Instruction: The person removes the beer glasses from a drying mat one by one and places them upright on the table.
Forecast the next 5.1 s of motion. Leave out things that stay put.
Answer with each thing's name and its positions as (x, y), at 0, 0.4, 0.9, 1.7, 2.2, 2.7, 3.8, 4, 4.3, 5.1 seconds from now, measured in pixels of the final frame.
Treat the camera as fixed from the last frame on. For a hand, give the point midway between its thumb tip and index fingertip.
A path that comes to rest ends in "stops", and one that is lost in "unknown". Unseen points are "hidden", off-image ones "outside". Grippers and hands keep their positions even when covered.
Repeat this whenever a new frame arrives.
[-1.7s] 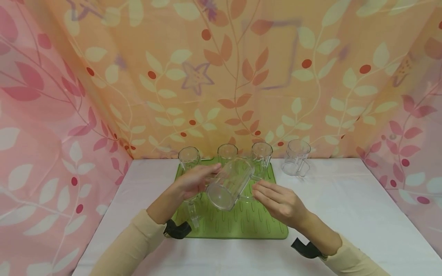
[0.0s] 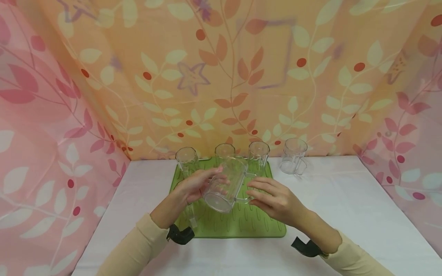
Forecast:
clear glass beer mug: (226, 186) (227, 185) (227, 186) (229, 192) (231, 196) (233, 197) (234, 196) (234, 195) (236, 190) (258, 167)
left hand: (224, 174) (224, 175) (222, 177) (222, 185) (224, 189) (226, 192) (227, 194) (227, 193) (224, 192) (193, 187)
right hand: (247, 199) (251, 194) (257, 185) (260, 186) (258, 189) (257, 191) (259, 191) (258, 190) (262, 187) (284, 172)

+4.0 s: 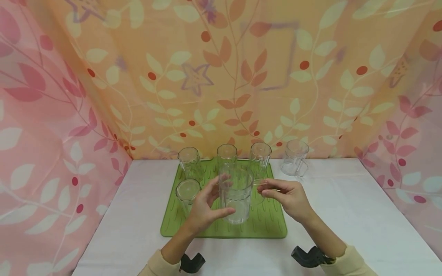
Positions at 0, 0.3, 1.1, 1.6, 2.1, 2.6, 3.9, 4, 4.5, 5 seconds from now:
clear glass beer mug: (237, 195) (239, 190) (261, 167) (273, 158) (284, 151) (293, 148) (316, 139) (318, 138) (326, 139) (332, 141)
left hand: (230, 193) (227, 192) (196, 186) (176, 186) (167, 190) (168, 195) (169, 211) (168, 213) (170, 218) (170, 222)
right hand: (261, 190) (264, 188) (286, 172) (299, 163) (308, 158) (316, 155) (338, 148) (339, 148) (345, 149) (350, 151)

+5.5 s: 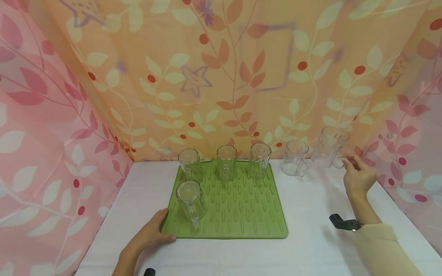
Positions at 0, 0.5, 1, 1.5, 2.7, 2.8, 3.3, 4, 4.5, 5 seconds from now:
clear glass beer mug: (329, 147) (323, 154) (317, 157) stops
right hand: (348, 156) (340, 161) (333, 166) (328, 167) (315, 172) (310, 173) (286, 181) (232, 195) (208, 207) (193, 222)

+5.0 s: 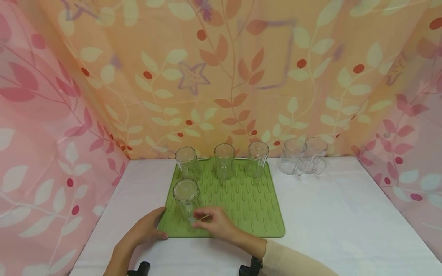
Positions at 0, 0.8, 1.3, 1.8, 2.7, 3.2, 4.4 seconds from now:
clear glass beer mug: (189, 199) (189, 199) (192, 197) (196, 196) (201, 195) (208, 194) (234, 184)
right hand: (190, 222) (186, 223) (194, 218) (206, 208) (217, 198) (224, 195) (253, 186)

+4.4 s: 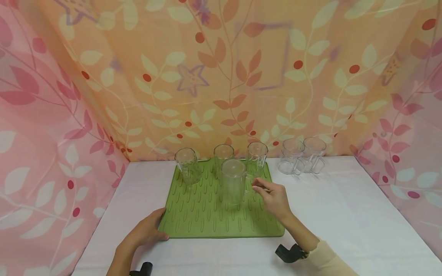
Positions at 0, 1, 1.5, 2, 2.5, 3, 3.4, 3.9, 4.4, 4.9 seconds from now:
clear glass beer mug: (233, 184) (247, 178) (247, 178) (248, 177) (248, 176) (248, 173) (248, 171) (247, 168) stops
right hand: (252, 185) (269, 181) (268, 181) (268, 181) (270, 179) stops

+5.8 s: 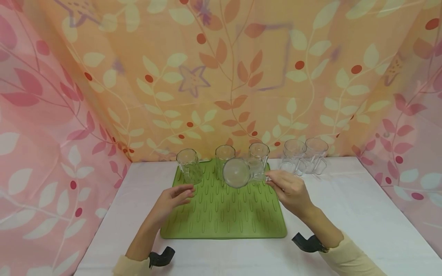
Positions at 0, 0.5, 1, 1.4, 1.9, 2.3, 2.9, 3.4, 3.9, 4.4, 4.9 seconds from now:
clear glass beer mug: (242, 172) (238, 177) (236, 180) (233, 182) (232, 183) (232, 184) stops
left hand: (191, 190) (207, 180) (217, 173) (223, 171) (229, 172) (231, 176) (233, 178) (230, 174) (229, 176) (229, 181) (228, 180)
right hand: (265, 180) (260, 184) (257, 188) (254, 190) (253, 192) (254, 193) (255, 194) (254, 194) (252, 199) (258, 190) (265, 180)

